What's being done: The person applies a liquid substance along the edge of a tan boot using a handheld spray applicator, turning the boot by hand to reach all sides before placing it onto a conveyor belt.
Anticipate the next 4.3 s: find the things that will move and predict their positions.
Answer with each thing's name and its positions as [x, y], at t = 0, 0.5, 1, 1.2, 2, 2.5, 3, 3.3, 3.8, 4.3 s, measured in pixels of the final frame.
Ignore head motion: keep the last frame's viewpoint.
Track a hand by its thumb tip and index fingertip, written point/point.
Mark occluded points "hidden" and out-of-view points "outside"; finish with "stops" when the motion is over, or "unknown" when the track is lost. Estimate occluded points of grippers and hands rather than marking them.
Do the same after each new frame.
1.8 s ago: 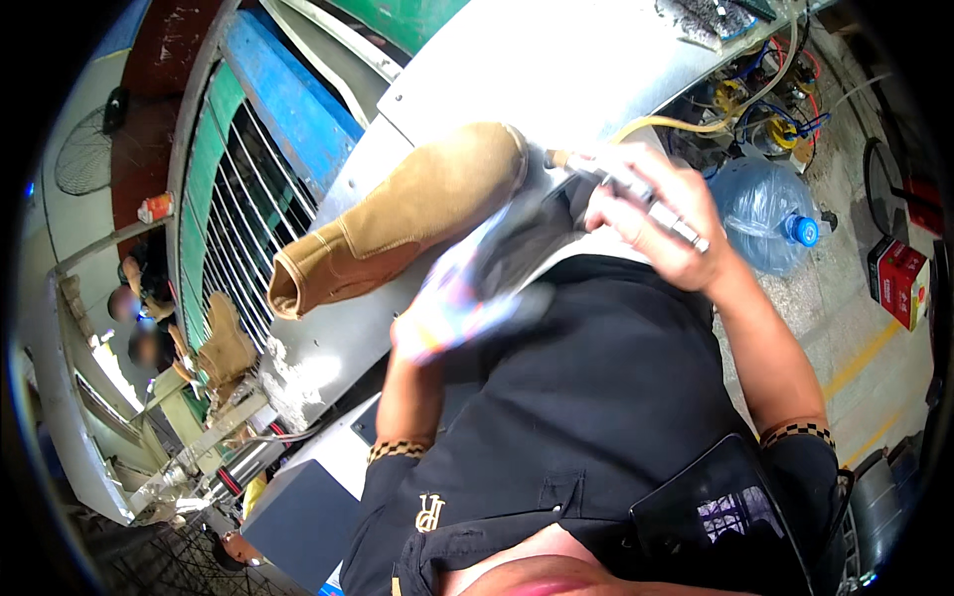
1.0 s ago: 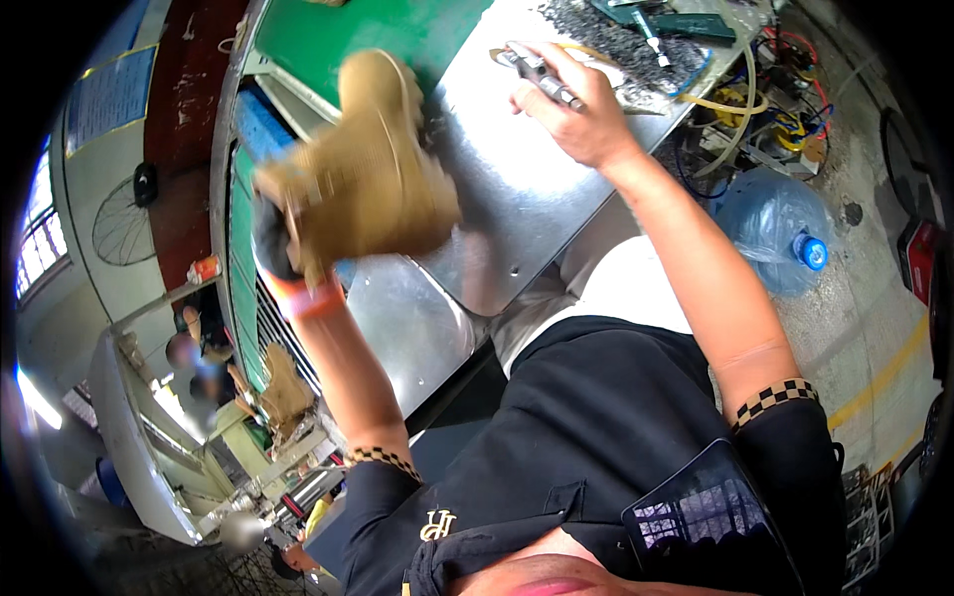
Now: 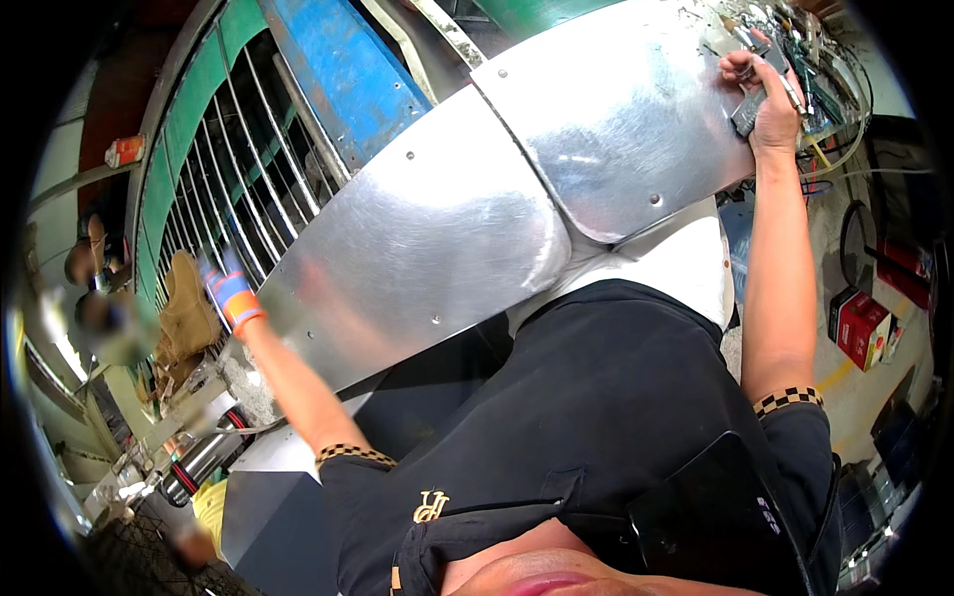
metal spray applicator with yellow hose: [775, 77] [785, 79] [776, 81] [773, 72] [761, 75] [822, 141] [815, 165] [728, 52] [689, 149] [635, 201]
tan boot: [186, 310] [187, 306] [186, 277] [188, 290] [579, 305] [490, 335] [789, 331] [680, 188] [569, 151] [469, 166]
left hand: [226, 249]/[201, 250] [180, 322]/[178, 340] [208, 274]/[197, 279] [187, 315]/[187, 317] [480, 322]/[463, 255] [209, 466]/[104, 329] [360, 35]/outside outside [264, 7]/outside [228, 67]/[326, 15]
right hand: [758, 58]/[745, 34] [774, 66]/[761, 48] [769, 68]/[758, 49] [762, 66]/[752, 41] [748, 52]/[737, 35] [810, 126]/[814, 103] [790, 210]/[741, 31] [680, 57]/outside [671, 179]/[623, 79] [629, 225]/[598, 165]

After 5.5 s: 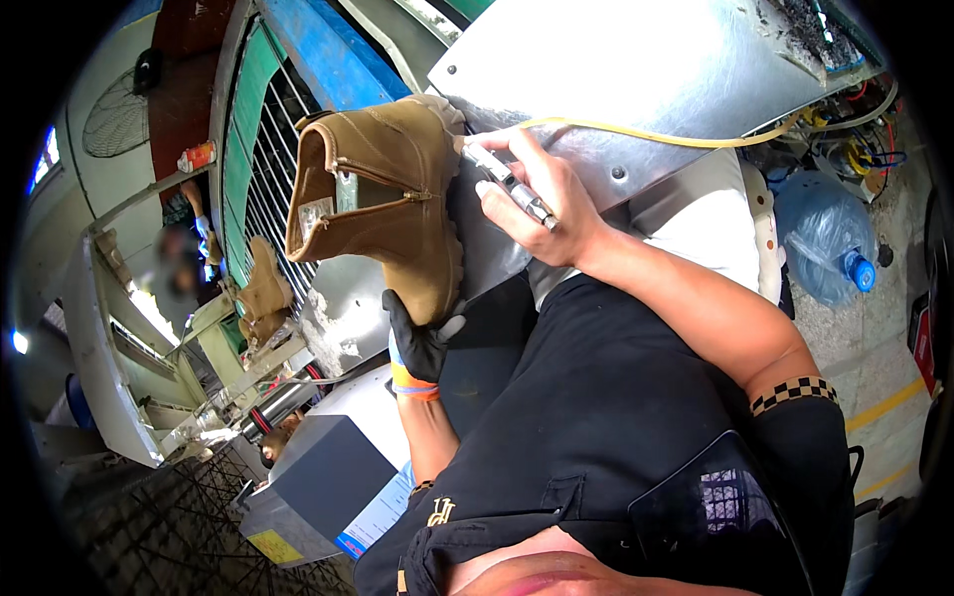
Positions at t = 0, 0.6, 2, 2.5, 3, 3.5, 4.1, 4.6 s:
metal spray applicator with yellow hose: [507, 179] [527, 224] [583, 215] [551, 135] [543, 234] outside outside outside
tan boot: [388, 201] [391, 195] [413, 233] [408, 245] [414, 257] outside outside outside
left hand: [387, 291]/[421, 270] [425, 276]/[508, 256] [437, 322]/[457, 281] [342, 288]/[305, 253] [332, 307]/[338, 282] outside [519, 189]/[589, 36] [530, 522]/[654, 519]
right hand: [487, 194]/[482, 148] [506, 239]/[493, 197] [569, 226]/[541, 169] [515, 151]/[496, 138] [528, 231]/[502, 184] outside outside outside

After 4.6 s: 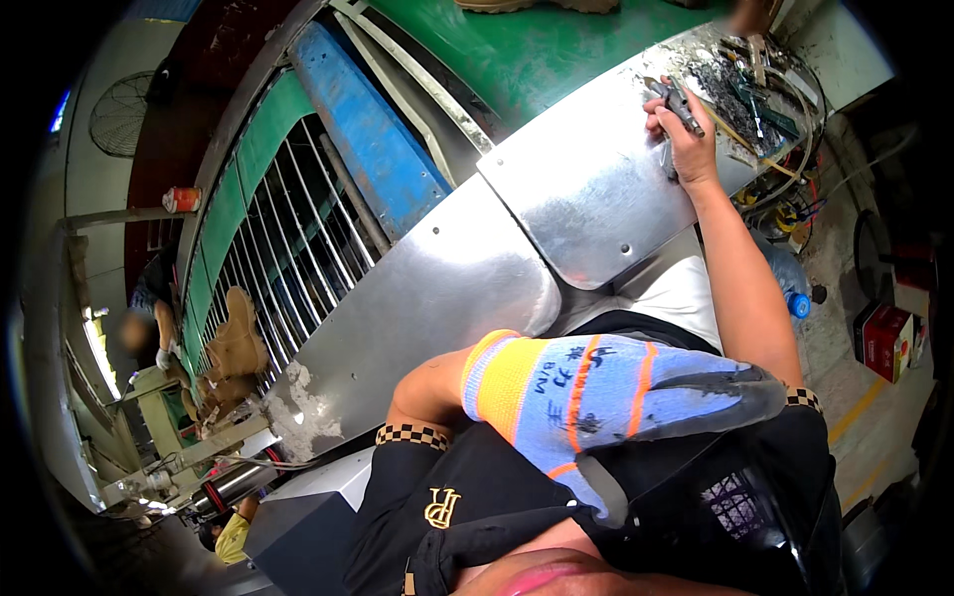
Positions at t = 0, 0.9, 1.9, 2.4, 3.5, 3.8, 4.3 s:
metal spray applicator with yellow hose: [675, 104] [660, 83] [645, 79] [634, 82] [638, 78] [643, 79] [647, 79]
left hand: [629, 496]/[726, 440] [564, 493]/[678, 472] [680, 510]/[791, 455] [502, 214]/[479, 177] [501, 214]/[481, 187] [506, 216]/[485, 187] [447, 201]/[422, 178]
right hand: [661, 109]/[658, 87] [644, 88]/[651, 57] [626, 91]/[635, 58] [619, 90]/[626, 53] [619, 89]/[653, 49] [625, 93]/[654, 56] [628, 88]/[660, 52]

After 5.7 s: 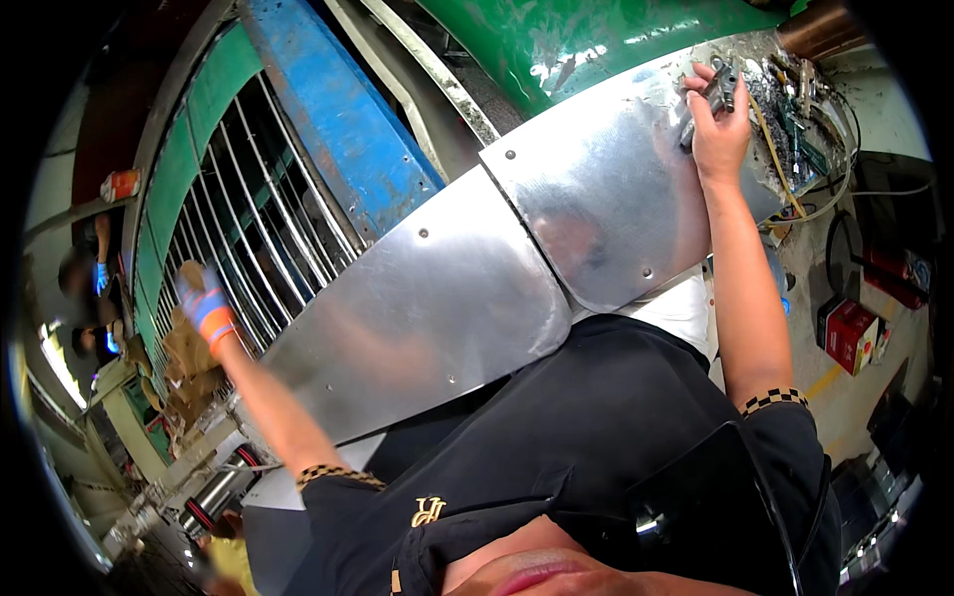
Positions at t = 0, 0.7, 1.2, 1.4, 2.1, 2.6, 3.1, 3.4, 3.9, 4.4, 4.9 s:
metal spray applicator with yellow hose: [715, 92] [713, 91] [708, 80] [700, 78] [722, 225] [689, 288] [671, 263] [634, 274] [611, 274] [594, 266] [548, 269]
tan boot: [189, 325] [202, 308] [367, 334] [367, 334] [484, 326] [462, 283] [455, 260] [427, 244] [392, 258] [377, 257] [367, 284]
left hand: [206, 267]/[182, 268] [202, 321]/[190, 341] [410, 433]/[388, 415] [403, 352]/[335, 322] [384, 412]/[241, 301] [360, 240]/[265, 113] [322, 206]/[267, 72] [269, 173]/[270, 70] [233, 219]/[302, 132] [275, 288]/[321, 227] [372, 384]/[388, 358]
right hand: [691, 91]/[711, 64] [690, 90]/[709, 65] [686, 84]/[698, 59] [678, 88]/[687, 61] [700, 243]/[688, 183] [618, 326]/[612, 247] [644, 290]/[625, 199] [613, 295]/[592, 237] [599, 292]/[574, 245] [579, 277]/[565, 248] [532, 281]/[521, 241]

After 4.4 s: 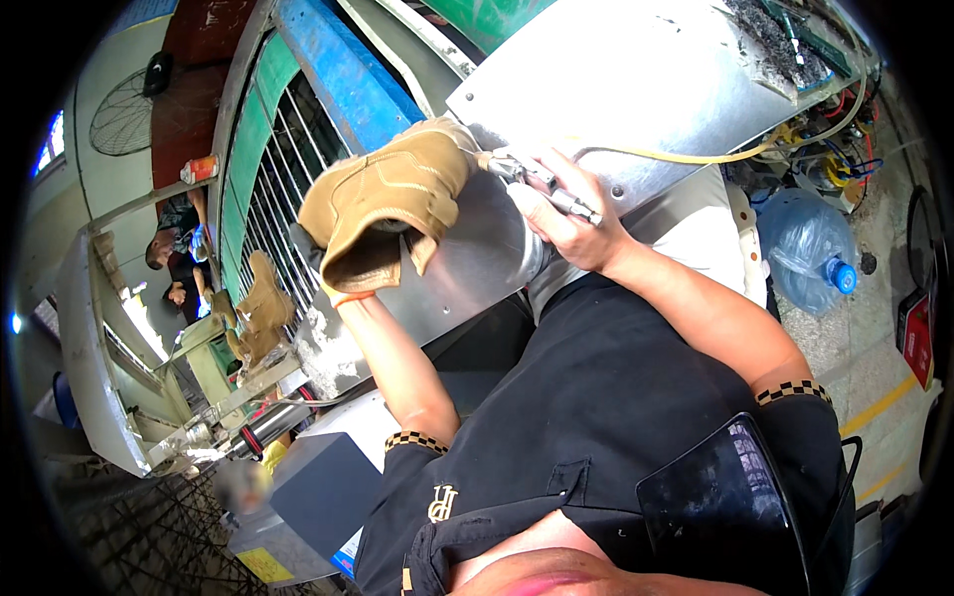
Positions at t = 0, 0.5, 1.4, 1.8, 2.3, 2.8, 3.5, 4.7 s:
metal spray applicator with yellow hose: [540, 182] [501, 191] [556, 224] [589, 182] [572, 243] [575, 178] [665, 36] [586, 12]
tan boot: [388, 201] [388, 227] [413, 214] [426, 228] [424, 246] [426, 247] [419, 229] hidden
left hand: [296, 226]/[337, 179] [380, 311]/[409, 294] [447, 280]/[533, 263] [466, 229]/[579, 208] [456, 184]/[561, 159] [323, 316]/[290, 280] [349, 266]/[335, 245] [442, 168]/[421, 142]
right hand: [519, 192]/[506, 167] [479, 201]/[474, 168] [532, 240]/[517, 216] [560, 211]/[547, 190] [557, 248]/[543, 192] [557, 194]/[534, 169] [624, 52]/[621, 18] [611, 24]/outside

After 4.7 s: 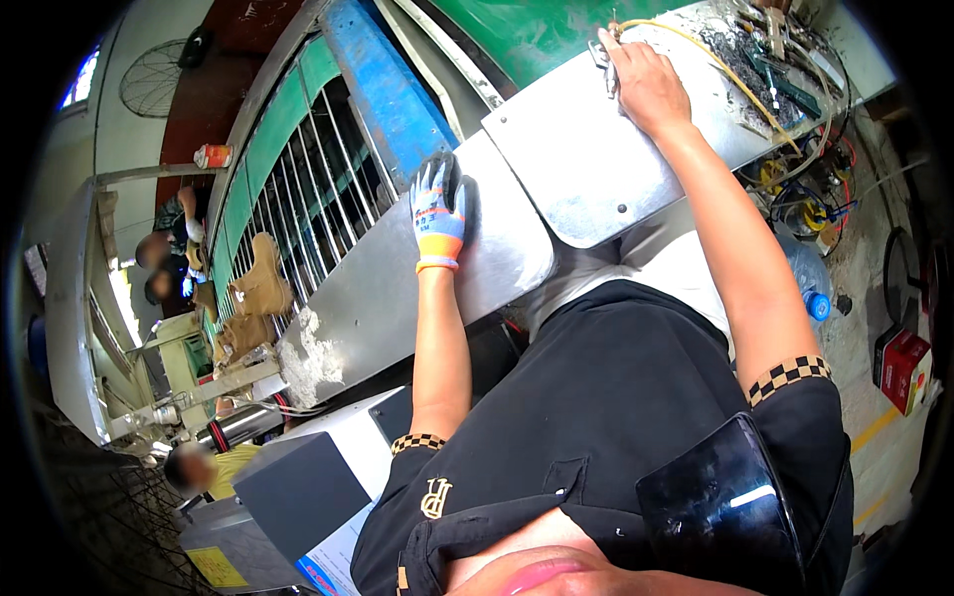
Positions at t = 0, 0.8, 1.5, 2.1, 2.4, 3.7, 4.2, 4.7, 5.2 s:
metal spray applicator with yellow hose: [607, 63] [610, 66] [605, 104] [602, 107] [599, 111] [516, 99] [513, 98] [548, 104] [615, 151]
tan boot: [261, 283] [261, 283] [261, 283] [261, 283] [261, 283] [272, 283] [292, 241] [407, 249] [383, 252]
left hand: [461, 185]/[447, 157] [463, 187]/[449, 159] [553, 105]/[539, 90] [498, 79]/[517, 94] [508, 105]/[516, 122] [244, 281]/[242, 301] [292, 281]/[282, 275] [421, 263]/[372, 209] [313, 250]/[252, 206]
right hand: [625, 75]/[605, 30] [629, 83]/[609, 35] [596, 94]/[569, 69] [591, 97]/[563, 71] [587, 99]/[561, 75] [507, 110]/[496, 72] [504, 108]/[492, 68] [539, 125]/[531, 91] [595, 172]/[575, 144]

